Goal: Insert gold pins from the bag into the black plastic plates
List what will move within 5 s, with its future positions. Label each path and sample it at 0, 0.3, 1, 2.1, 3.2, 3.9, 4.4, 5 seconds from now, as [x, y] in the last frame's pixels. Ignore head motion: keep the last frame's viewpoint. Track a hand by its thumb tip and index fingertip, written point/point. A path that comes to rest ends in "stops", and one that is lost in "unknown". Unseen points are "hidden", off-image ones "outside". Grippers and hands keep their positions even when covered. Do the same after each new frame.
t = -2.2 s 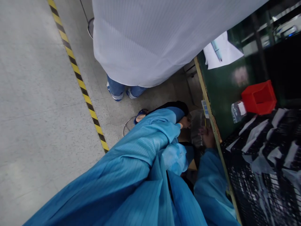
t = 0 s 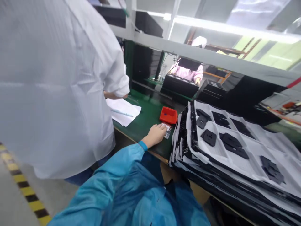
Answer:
small clear bag with white label: [166, 130] [158, 142] [155, 150] [150, 144] [151, 137] [149, 136] [151, 133] [153, 135]
left hand: [164, 139]/[164, 137] [161, 158]/[162, 146] [157, 145]/[158, 148] [152, 139]/[151, 143] [158, 133]/[159, 135] [151, 125]/[153, 125] [157, 118]/[153, 121] [158, 117]/[155, 120]

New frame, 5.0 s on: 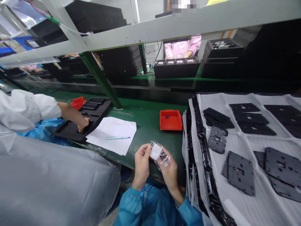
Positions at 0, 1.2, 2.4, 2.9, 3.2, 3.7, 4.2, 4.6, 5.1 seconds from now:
small clear bag with white label: [159, 154] [160, 155] [162, 149] [154, 137] [156, 135] [164, 140] [171, 139] [165, 147] [158, 156]
left hand: [153, 147]/[151, 146] [156, 147]/[156, 147] [155, 137]/[155, 138] [146, 129]/[145, 130] [149, 129]/[149, 130] [163, 137]/[161, 125] [161, 138]/[162, 138] [154, 144]/[154, 145] [148, 148]/[151, 148]
right hand: [158, 158]/[160, 148] [158, 157]/[158, 155] [164, 152]/[164, 153] [167, 152]/[170, 150] [166, 153]/[175, 143] [171, 150]/[170, 149] [172, 149]/[174, 147] [169, 153]/[171, 152] [167, 155]/[168, 156]

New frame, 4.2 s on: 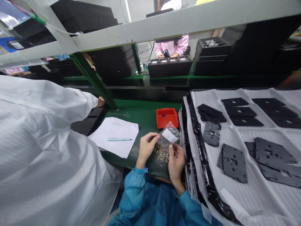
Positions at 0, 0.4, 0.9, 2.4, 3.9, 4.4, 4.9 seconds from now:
small clear bag with white label: [168, 136] [163, 145] [157, 155] hidden [148, 120] [148, 124] [134, 128]
black plastic plate: [212, 134] [212, 134] [212, 134] [212, 134] [212, 134] [215, 135] [185, 154]
left hand: [159, 137]/[160, 137] [152, 142]/[153, 144] [146, 147]/[149, 147] [155, 125]/[156, 118] [150, 119]/[152, 117] [147, 120]/[150, 118] [149, 144]/[152, 140]
right hand: [171, 147]/[172, 144] [168, 151]/[170, 149] [166, 153]/[166, 154] [170, 165]/[168, 158] [230, 131]/[232, 121] [212, 132]/[219, 126] unknown

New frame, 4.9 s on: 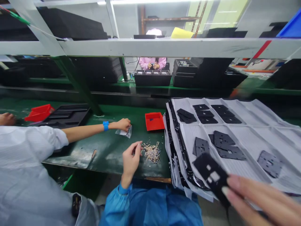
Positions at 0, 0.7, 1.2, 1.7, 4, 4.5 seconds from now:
black plastic plate: [170, 149] [145, 172] [137, 164] [140, 161] [137, 161] [137, 161]
left hand: [139, 145]/[141, 142] [133, 156]/[136, 155] [134, 143]/[134, 144] [131, 148]/[130, 149] unknown

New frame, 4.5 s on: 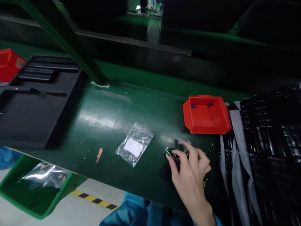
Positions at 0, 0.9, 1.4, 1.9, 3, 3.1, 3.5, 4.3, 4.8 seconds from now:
single gold pin: [168, 152] [180, 178] [191, 197] [212, 221] outside outside outside outside outside
right hand: [171, 155]/[174, 155] [182, 174]/[181, 176] [199, 208]/[195, 209] outside outside outside outside outside outside

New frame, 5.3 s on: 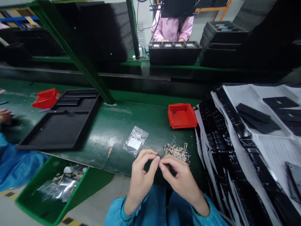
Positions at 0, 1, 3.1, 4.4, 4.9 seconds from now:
black plastic plate: [160, 162] [160, 162] [199, 177] [206, 187] [210, 191]
single gold pin: [159, 159] [148, 160] hidden hidden hidden
left hand: [156, 159]/[159, 161] [140, 152]/[150, 130] unknown
right hand: [162, 165]/[159, 169] [160, 159]/[152, 167] outside/[282, 189] [207, 194]/[206, 191] [206, 198]/[207, 195]

